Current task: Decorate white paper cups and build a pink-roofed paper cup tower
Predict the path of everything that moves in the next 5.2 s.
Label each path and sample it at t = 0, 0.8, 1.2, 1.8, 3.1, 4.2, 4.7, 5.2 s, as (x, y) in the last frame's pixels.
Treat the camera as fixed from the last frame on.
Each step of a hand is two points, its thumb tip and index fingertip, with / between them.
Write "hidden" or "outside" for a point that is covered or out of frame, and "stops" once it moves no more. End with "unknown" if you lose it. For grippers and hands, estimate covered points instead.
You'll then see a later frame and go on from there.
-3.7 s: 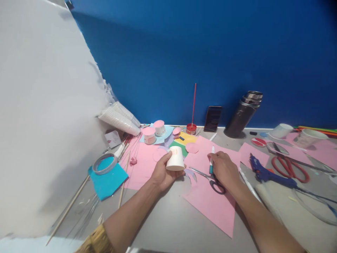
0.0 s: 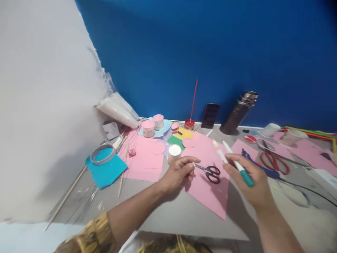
white marker with teal end: (238, 165) (225, 176) (222, 179) (234, 160) (231, 185) (254, 203) (257, 195) (241, 189)
white marker with peach band: (221, 153) (204, 175) (204, 176) (223, 149) (220, 160) stops
left hand: (197, 164)/(199, 164) (195, 164)/(191, 173) (196, 163)/(190, 172) (187, 156)/(187, 155) (200, 191)/(198, 198) (203, 195)/(203, 193) (204, 195)/(203, 193) (207, 186)/(208, 182)
right hand: (225, 164)/(226, 160) (214, 176)/(211, 179) (213, 176)/(211, 182) (228, 156)/(226, 152) (221, 182)/(221, 190) (234, 195)/(236, 205) (248, 190)/(244, 191) (239, 186)/(235, 186)

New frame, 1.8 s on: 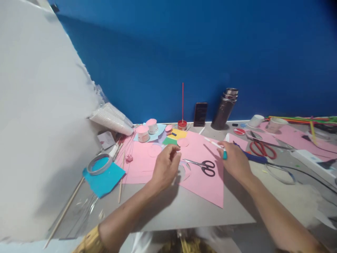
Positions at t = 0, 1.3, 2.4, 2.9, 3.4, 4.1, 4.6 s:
white marker with teal end: (224, 153) (223, 175) (243, 188) (244, 179) (230, 176) (208, 186) (211, 193)
white marker with peach band: (213, 143) (211, 154) stops
left hand: (179, 154)/(179, 153) (197, 186)/(195, 193) (199, 190)/(200, 188) (200, 189)/(199, 188) (201, 179)/(202, 176) (203, 175)/(202, 175) (205, 174)/(210, 177)
right hand: (218, 149)/(216, 146) (213, 173)/(215, 181) (226, 183)/(228, 192) (236, 176)/(234, 179) (228, 174)/(226, 175) (212, 191)/(202, 188) (215, 191)/(203, 200)

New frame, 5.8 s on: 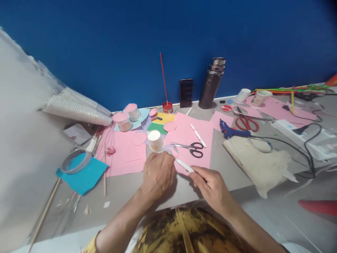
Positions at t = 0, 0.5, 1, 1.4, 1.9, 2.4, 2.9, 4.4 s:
white marker with teal end: (189, 169) (187, 168) (187, 170) (188, 168) (187, 170) (187, 172) (190, 164) (170, 164)
left hand: (170, 160)/(173, 168) (169, 159)/(173, 164) (170, 160)/(173, 168) (169, 160)/(172, 167) (168, 161)/(170, 168) (169, 162)/(171, 169) (179, 159)/(181, 157) (177, 146)/(179, 155)
right hand: (191, 172)/(192, 185) (191, 171)/(187, 177) (189, 171)/(193, 188) (192, 171)/(187, 169) (189, 171)/(188, 183) (189, 172)/(189, 187) (189, 169)/(185, 171) (197, 151)/(194, 149)

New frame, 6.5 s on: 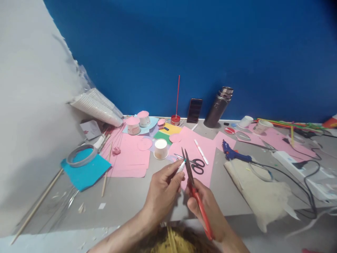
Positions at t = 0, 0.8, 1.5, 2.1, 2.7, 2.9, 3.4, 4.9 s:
white marker with teal end: (179, 171) (181, 172) (186, 175) (182, 190) (186, 178) (182, 192) (179, 177) (277, 111)
large red-handled scissors: (194, 188) (198, 189) (199, 191) (202, 193) (199, 196) (199, 194) (256, 152) (255, 148)
left hand: (185, 172)/(187, 161) (186, 170)/(185, 172) (189, 174)/(190, 173) (188, 173)/(188, 178) (190, 175)/(189, 178) (189, 173)/(189, 179) (185, 167)/(180, 165) unknown
right hand: (183, 198)/(189, 197) (194, 196)/(191, 200) (189, 199)/(190, 200) (196, 198)/(192, 204) (186, 195)/(190, 204) (190, 197)/(193, 208) (256, 153)/(261, 157) (270, 113)/(276, 112)

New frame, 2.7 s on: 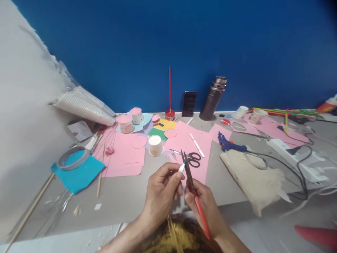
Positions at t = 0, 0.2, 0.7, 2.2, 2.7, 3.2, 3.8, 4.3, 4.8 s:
white paper cup: (155, 145) (155, 145) (155, 145) (155, 145) (155, 145) (155, 145) (152, 146) (153, 148) (158, 151)
white marker with teal end: (179, 174) (176, 188) (173, 173) (271, 100) (284, 97) (276, 102) (197, 151) (216, 160) (238, 171)
large red-handled scissors: (193, 190) (193, 188) (251, 142) (250, 139) stops
left hand: (183, 170)/(183, 173) (182, 168)/(184, 174) (178, 162)/(174, 160) unknown
right hand: (180, 190)/(186, 198) (184, 192)/(189, 201) (251, 143)/(256, 146) (265, 101)/(270, 100) (279, 96)/(286, 96) (283, 91)/(279, 104) (201, 145)/(198, 148) unknown

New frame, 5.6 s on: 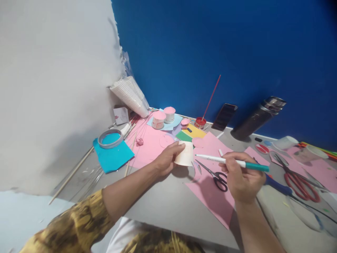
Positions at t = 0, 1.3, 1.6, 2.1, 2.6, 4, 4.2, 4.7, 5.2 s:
white marker with teal end: (233, 162) (220, 168) (222, 167) (223, 168) (225, 166) (225, 168) (225, 167) (223, 169) (223, 168)
left hand: (186, 144)/(187, 145) (183, 143)/(188, 148) (180, 142)/(190, 148) (179, 142)/(191, 148) stops
right hand: (227, 157)/(224, 160) (214, 163)/(212, 167) (214, 163)/(212, 167) (215, 163)/(214, 168) (217, 161)/(215, 166) (218, 163)/(216, 169) (217, 163)/(215, 169) (214, 165)/(214, 170) (216, 163)/(215, 169)

